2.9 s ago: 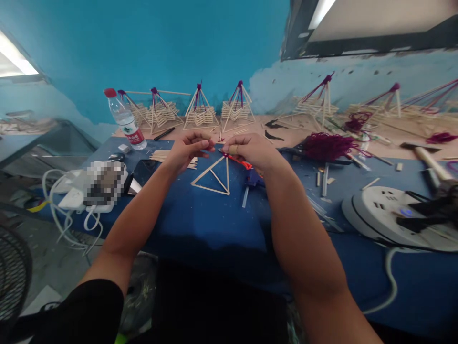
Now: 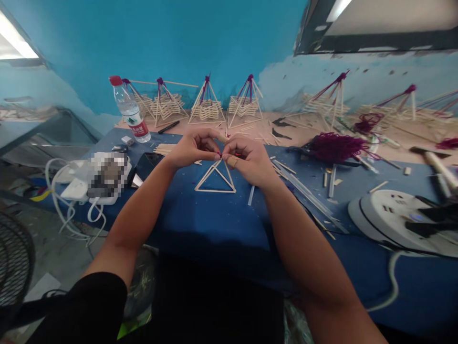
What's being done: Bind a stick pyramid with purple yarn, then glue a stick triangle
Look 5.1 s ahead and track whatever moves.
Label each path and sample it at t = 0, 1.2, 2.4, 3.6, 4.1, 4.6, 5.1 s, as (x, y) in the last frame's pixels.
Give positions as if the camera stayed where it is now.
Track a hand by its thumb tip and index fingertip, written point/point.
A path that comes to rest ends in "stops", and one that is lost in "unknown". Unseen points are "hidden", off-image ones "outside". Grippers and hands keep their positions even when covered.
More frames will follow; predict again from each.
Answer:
small stick pyramid with purple yarn tip: (217, 176) (213, 178) (218, 177) (220, 177) (219, 177) (221, 165) (228, 167)
left hand: (223, 161)/(225, 144) (225, 159)/(222, 146) (228, 166)/(222, 150) (225, 161)/(226, 139) (230, 160)/(226, 138) (231, 152)/(222, 139) (232, 154)/(228, 133)
right hand: (222, 159)/(224, 159) (226, 157)/(224, 156) (217, 162)/(222, 160) (227, 156)/(228, 154) (227, 157)/(227, 154) (228, 152)/(228, 151) (231, 147)/(233, 146)

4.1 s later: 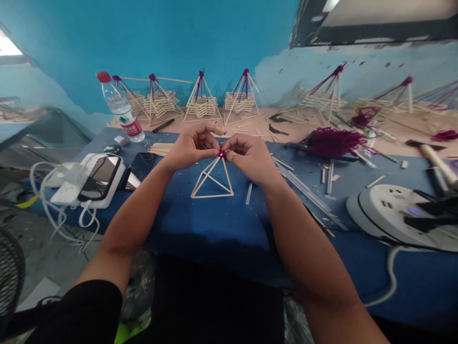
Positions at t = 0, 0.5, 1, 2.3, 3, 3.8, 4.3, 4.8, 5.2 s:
small stick pyramid with purple yarn tip: (215, 177) (217, 164) (224, 165) (219, 168) (205, 162) (270, 115) (266, 122) stops
large bundle of wooden sticks: (162, 149) (162, 149) (162, 149) (162, 149) (162, 149) (162, 149) (162, 149) (180, 151) (181, 148)
left hand: (225, 159)/(221, 136) (226, 150)/(217, 137) (228, 152)/(224, 131) (229, 149)/(211, 114) (210, 135)/(198, 117) (205, 128)/(201, 132) (206, 132)/(202, 136) (186, 163)/(197, 139) (176, 158)/(183, 139)
right hand: (222, 156)/(222, 152) (224, 150)/(224, 149) (227, 145)/(229, 144) (226, 150)/(223, 143) (228, 150)/(224, 148) (287, 128)/(281, 121) (281, 128)/(274, 124) unknown

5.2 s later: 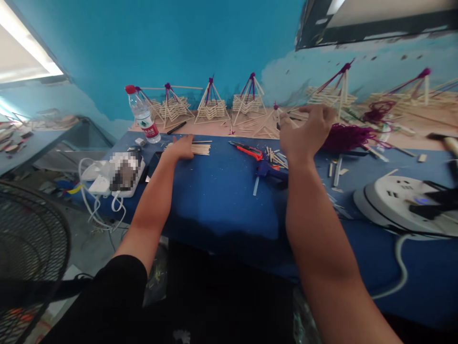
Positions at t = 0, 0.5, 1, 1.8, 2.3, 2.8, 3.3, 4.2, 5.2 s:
large bundle of wooden sticks: (193, 147) (193, 148) (194, 147) (201, 139) (216, 142) (222, 145) (219, 144) hidden (187, 153)
left hand: (189, 157)/(195, 140) (186, 157)/(193, 150) (188, 155)/(194, 148) (214, 136)/(212, 128) (231, 138)/(237, 129) (235, 142)/(244, 131) (233, 137)/(241, 129) unknown
right hand: (284, 119)/(295, 112) (279, 115)/(280, 115) (274, 116)/(276, 118) (251, 132)/(248, 132) (221, 152)/(224, 151) (217, 152)/(227, 157) (219, 151)/(227, 157) (223, 149)/(232, 155) (221, 156)/(228, 159)

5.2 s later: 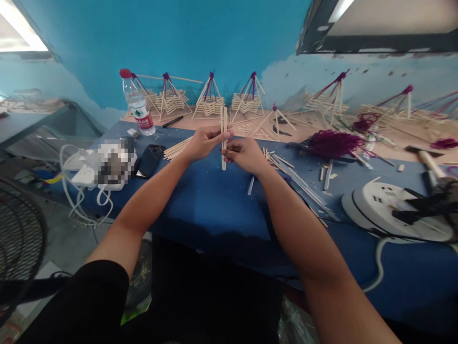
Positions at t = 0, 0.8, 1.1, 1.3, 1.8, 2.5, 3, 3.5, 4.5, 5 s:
small bunch of wooden sticks: (224, 139) (177, 115) (182, 111) (206, 119) (232, 141) (236, 142) (236, 143) (235, 146) (238, 147) (234, 123)
left hand: (226, 130)/(228, 135) (160, 83)/(175, 89) (175, 91)/(191, 97) (208, 111)/(215, 112) (238, 134)/(237, 137) (247, 142)/(241, 152) (245, 145)/(242, 152) (247, 148)/(238, 153) (247, 146)/(240, 156) (231, 134)/(232, 129)
right hand: (217, 153)/(224, 156) (226, 161)/(225, 156) (241, 138)/(246, 136) (250, 124)/(255, 127) (236, 127)/(240, 130) (235, 130)/(239, 137) (236, 134)/(240, 112) (242, 127)/(236, 115) (248, 124)/(241, 123) (252, 126)/(249, 130)

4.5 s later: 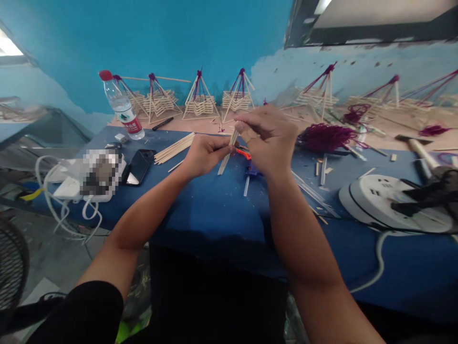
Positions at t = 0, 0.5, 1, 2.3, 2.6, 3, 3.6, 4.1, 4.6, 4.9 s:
small bunch of wooden sticks: (230, 149) (223, 124) (185, 106) (203, 101) (241, 135) (243, 131) (237, 132) (239, 132) (241, 131) (238, 132)
left hand: (239, 147)/(233, 157) (221, 136)/(222, 130) (223, 123)/(225, 125) (225, 134)/(224, 138) (232, 171)/(230, 169) (228, 155)/(228, 158) (195, 103)/(231, 134) (199, 101)/(231, 135) (227, 134)/(222, 140) (227, 136)/(220, 142)
right hand: (238, 124)/(231, 123) (243, 126)/(240, 130) (219, 134)/(223, 135) (217, 147)/(226, 140) (227, 129)/(226, 130) (240, 113)/(239, 127) (242, 114)/(237, 127) (240, 118)/(245, 122) (235, 121)/(241, 124) (231, 124)/(238, 126)

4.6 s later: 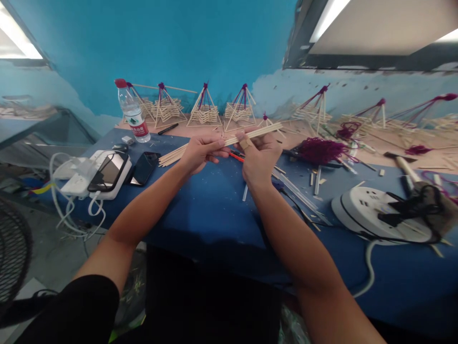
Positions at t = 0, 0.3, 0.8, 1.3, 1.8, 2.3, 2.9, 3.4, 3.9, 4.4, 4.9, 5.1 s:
small bunch of wooden sticks: (243, 139) (240, 139) (237, 136) (236, 137) (236, 138) (238, 139) (242, 138) (242, 138) (240, 138) (234, 138) stops
left hand: (230, 141)/(225, 146) (230, 143)/(223, 148) (227, 139)/(220, 145) (226, 142)/(225, 134) (211, 128)/(222, 140) (223, 142)/(224, 146) (223, 145)/(228, 146) (227, 145)/(227, 147) (224, 146)/(220, 149) (204, 118)/(220, 123) (192, 113)/(212, 114) (204, 116)/(218, 121)
right hand: (238, 130)/(243, 132) (234, 132)/(240, 134) (260, 123)/(265, 115) (262, 121)/(266, 119) (265, 123)/(272, 122) (267, 121)/(273, 123) (267, 118)/(276, 123) (266, 118)/(277, 118) (259, 121)/(274, 119) (261, 121)/(272, 126) (268, 121)/(277, 125) (265, 121)/(276, 124)

